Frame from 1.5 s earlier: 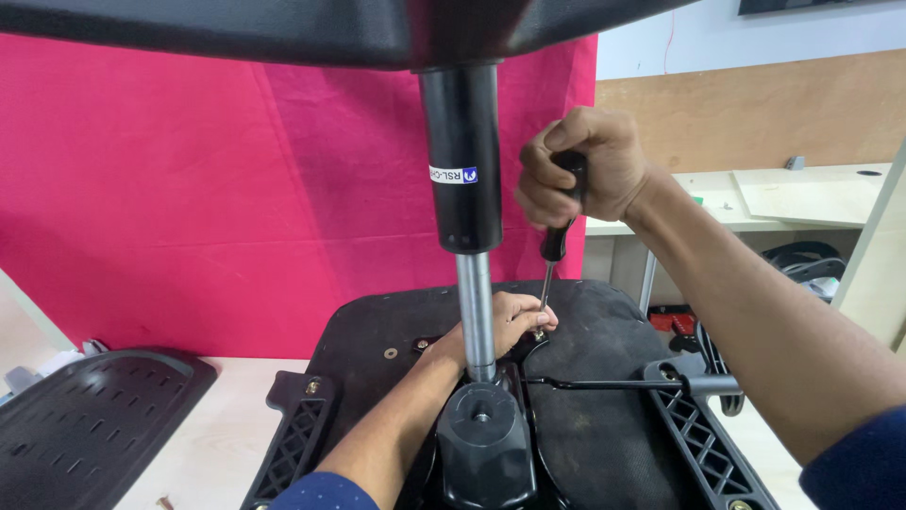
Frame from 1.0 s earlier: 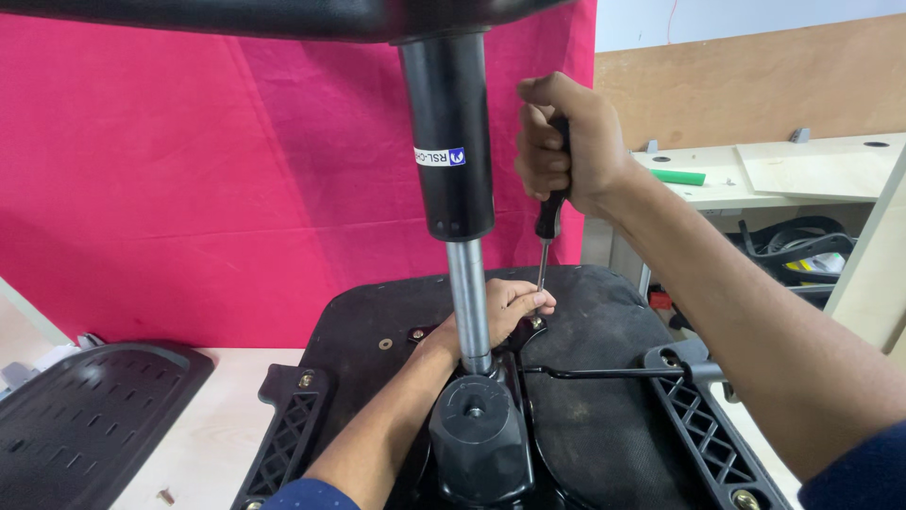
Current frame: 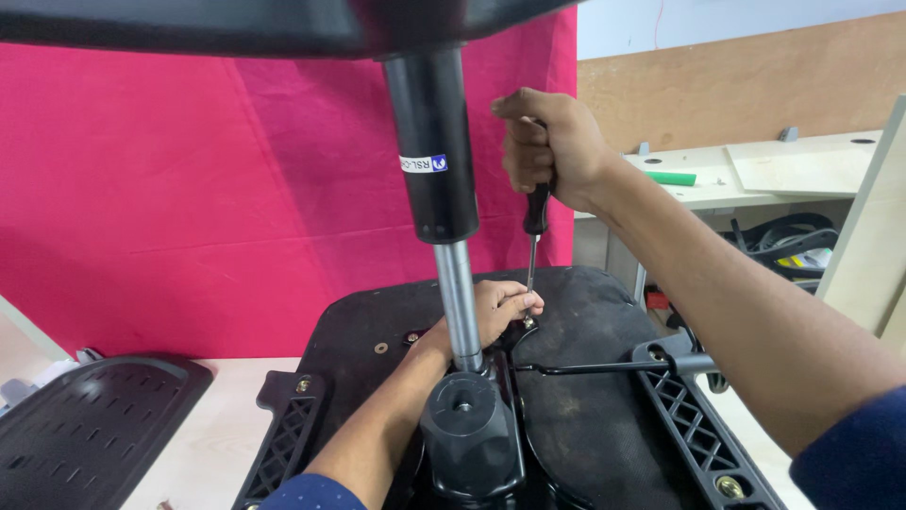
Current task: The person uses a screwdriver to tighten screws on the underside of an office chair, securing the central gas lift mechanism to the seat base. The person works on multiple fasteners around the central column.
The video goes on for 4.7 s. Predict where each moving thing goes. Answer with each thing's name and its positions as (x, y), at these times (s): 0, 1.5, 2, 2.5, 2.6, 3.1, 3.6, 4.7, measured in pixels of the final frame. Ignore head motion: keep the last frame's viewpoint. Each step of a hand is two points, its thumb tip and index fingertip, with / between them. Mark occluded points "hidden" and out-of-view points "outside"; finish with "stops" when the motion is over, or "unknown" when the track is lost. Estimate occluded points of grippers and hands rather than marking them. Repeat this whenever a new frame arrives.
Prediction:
black-handled screwdriver: (537, 210) (817, 323) (744, 413) (748, 393) (741, 392) (754, 372) outside outside
left hand: (532, 294)/(538, 302) (428, 376)/(421, 378) outside/(475, 403) (526, 464)/(461, 399) (518, 459)/(462, 403) (532, 467)/(470, 406) (528, 464)/(474, 418) (443, 475)/(423, 468)
right hand: (505, 105)/(556, 135) (890, 194)/(811, 273) (692, 327)/(710, 386) (700, 305)/(714, 355) (691, 299)/(714, 355) (670, 297)/(685, 342) outside/(578, 475) outside/(571, 485)

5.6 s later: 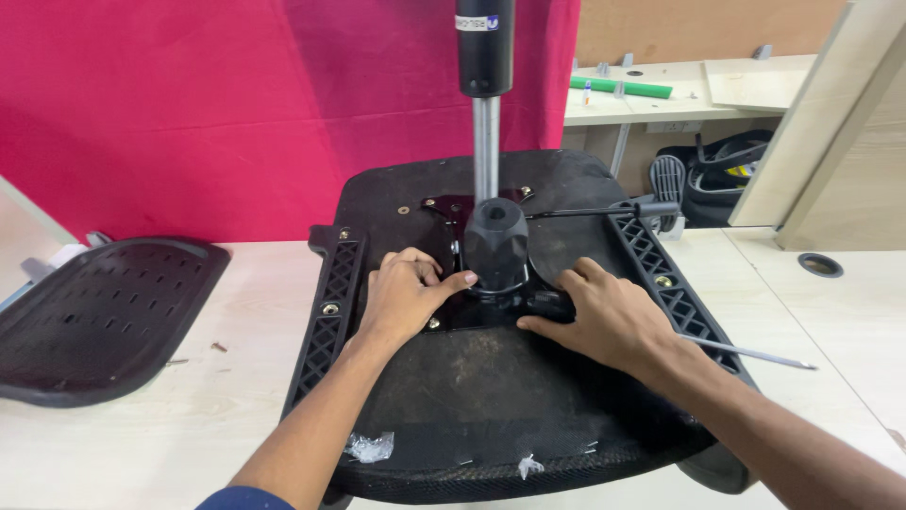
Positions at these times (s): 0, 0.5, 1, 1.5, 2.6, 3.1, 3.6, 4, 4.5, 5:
black-handled screwdriver: (644, 326) (687, 214) (626, 168) (619, 164) (623, 171) (618, 176) (622, 173) (612, 189) (625, 183) (629, 176)
left hand: (473, 283)/(430, 302) (476, 282)/(441, 274) (560, 296)/(558, 286) (584, 281)/(577, 282) (586, 278)/(577, 276) (587, 283)/(579, 278) (611, 247)/(565, 223) (608, 248)/(564, 233) (611, 259)/(581, 243) (611, 256)/(584, 243)
right hand: (528, 330)/(567, 288) (663, 111)/(640, 147) (663, 80)/(605, 68) (671, 32)/(592, 84) (681, 51)/(596, 74) (665, 58)/(600, 73) (687, 48)/(593, 86) (651, 65)/(581, 77) (684, 59)/(614, 61) (694, 59)/(623, 55)

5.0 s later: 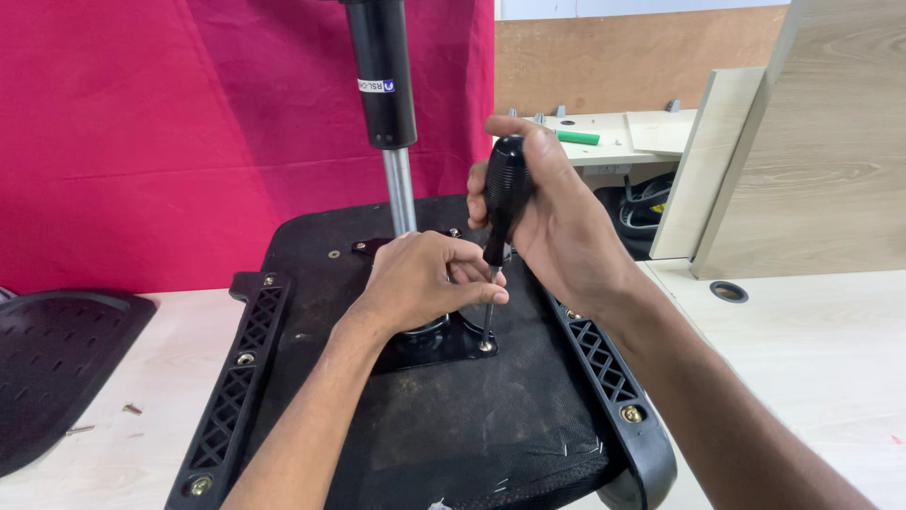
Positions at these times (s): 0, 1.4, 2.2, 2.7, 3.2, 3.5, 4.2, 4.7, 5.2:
black-handled screwdriver: (497, 238) (495, 250) (490, 255) (483, 255) (481, 255) (485, 254) (487, 254) (477, 258) (479, 249)
right hand: (535, 144)/(487, 136) (511, 171)/(497, 158) (507, 173)/(501, 157) (512, 167)/(478, 156) (501, 162)/(464, 139) (493, 165)/(488, 141) (504, 131)/(487, 171) (463, 136)/(492, 181) (468, 124)/(497, 169)

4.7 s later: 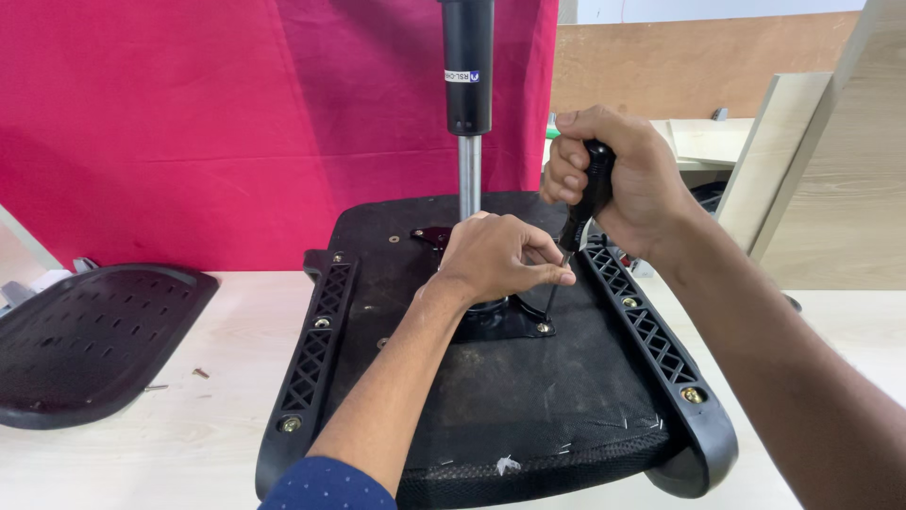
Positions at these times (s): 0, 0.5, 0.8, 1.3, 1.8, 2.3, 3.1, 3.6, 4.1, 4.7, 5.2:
black-handled screwdriver: (575, 229) (576, 222) (577, 224) (572, 222) (571, 222) (571, 221) (562, 224) (579, 210) (579, 226) (597, 219) (600, 224)
left hand: (572, 283)/(552, 271) (574, 284)/(554, 272) (572, 286)/(552, 276) (573, 284)/(553, 275) (569, 285)/(555, 276) (558, 293)/(540, 287) (552, 320)/(543, 326) (555, 314)/(544, 322) (553, 312)/(546, 319) (560, 307)/(557, 303) (557, 302)/(560, 307)
right hand: (572, 117)/(596, 158) (577, 106)/(601, 148) (577, 106)/(600, 148) (580, 83)/(584, 147) (581, 85)/(604, 154) (586, 90)/(594, 149) (560, 100)/(581, 152) (603, 81)/(601, 127) (593, 126)/(591, 149) (638, 114)/(622, 122) (622, 118)/(630, 149)

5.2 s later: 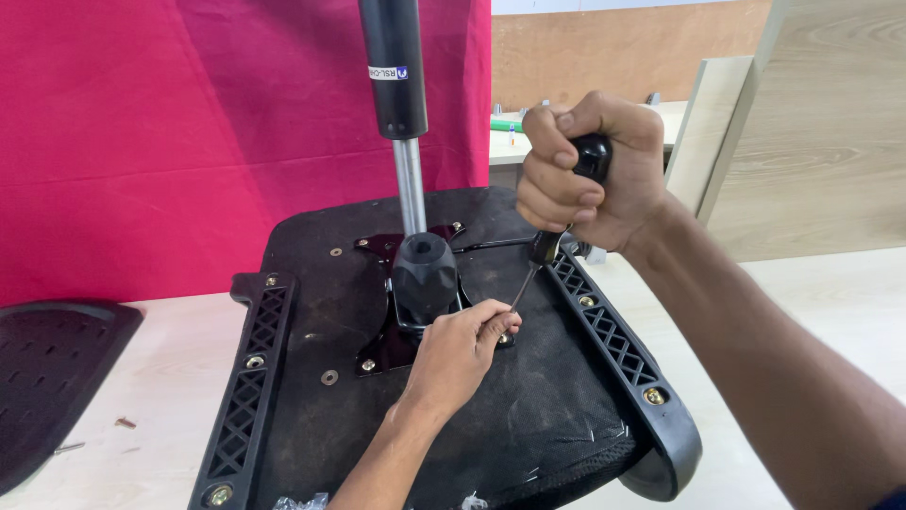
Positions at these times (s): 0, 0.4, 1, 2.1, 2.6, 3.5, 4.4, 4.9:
black-handled screwdriver: (549, 238) (546, 228) (539, 233) (560, 225) (552, 235) (354, 249) (319, 240) (339, 240)
left hand: (512, 317)/(516, 319) (508, 315)/(511, 318) (508, 318)/(513, 324) (509, 313)/(513, 321) (507, 332)/(507, 333) (381, 345)/(389, 343) (368, 343)/(372, 348) (369, 341)/(379, 346)
right hand: (564, 117)/(575, 152) (574, 97)/(577, 135) (553, 116)/(524, 143) (591, 116)/(578, 147) (557, 164)/(538, 137) (348, 140)/(331, 157) (326, 153)/(302, 140) (344, 181)/(337, 140)

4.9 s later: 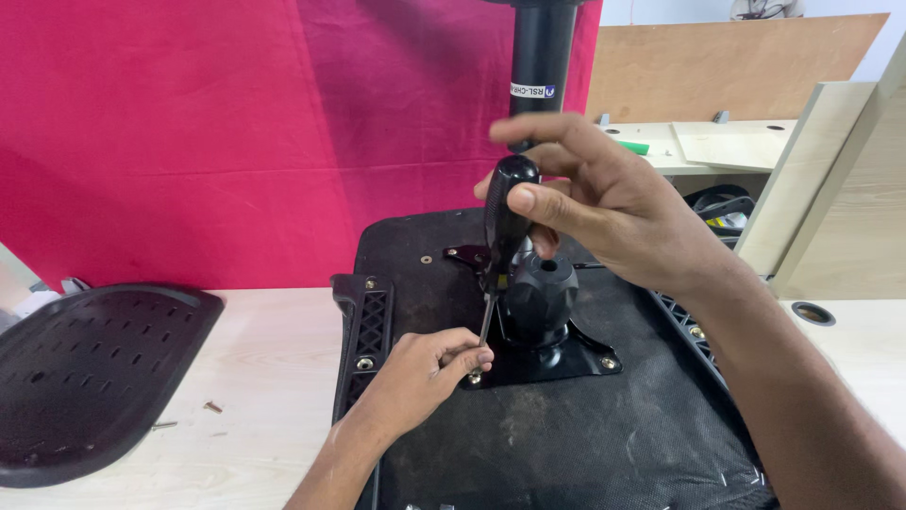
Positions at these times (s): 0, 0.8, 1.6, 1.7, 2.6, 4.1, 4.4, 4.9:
black-handled screwdriver: (501, 255) (498, 261) (487, 264) (489, 264) (488, 267) (521, 278) (523, 269) (505, 258)
left hand: (485, 354)/(488, 359) (483, 353)/(490, 341) (487, 350)/(490, 337) (487, 350)/(492, 336) (487, 353)/(493, 339) (500, 360)/(483, 363) (506, 350)/(485, 368) (503, 355)/(497, 358)
right hand: (524, 198)/(504, 155) (523, 202)/(506, 164) (490, 231)/(488, 156) (490, 231)/(493, 149) (510, 219)/(493, 155) (527, 141)/(575, 208) (530, 127)/(567, 193) (499, 141)/(536, 192)

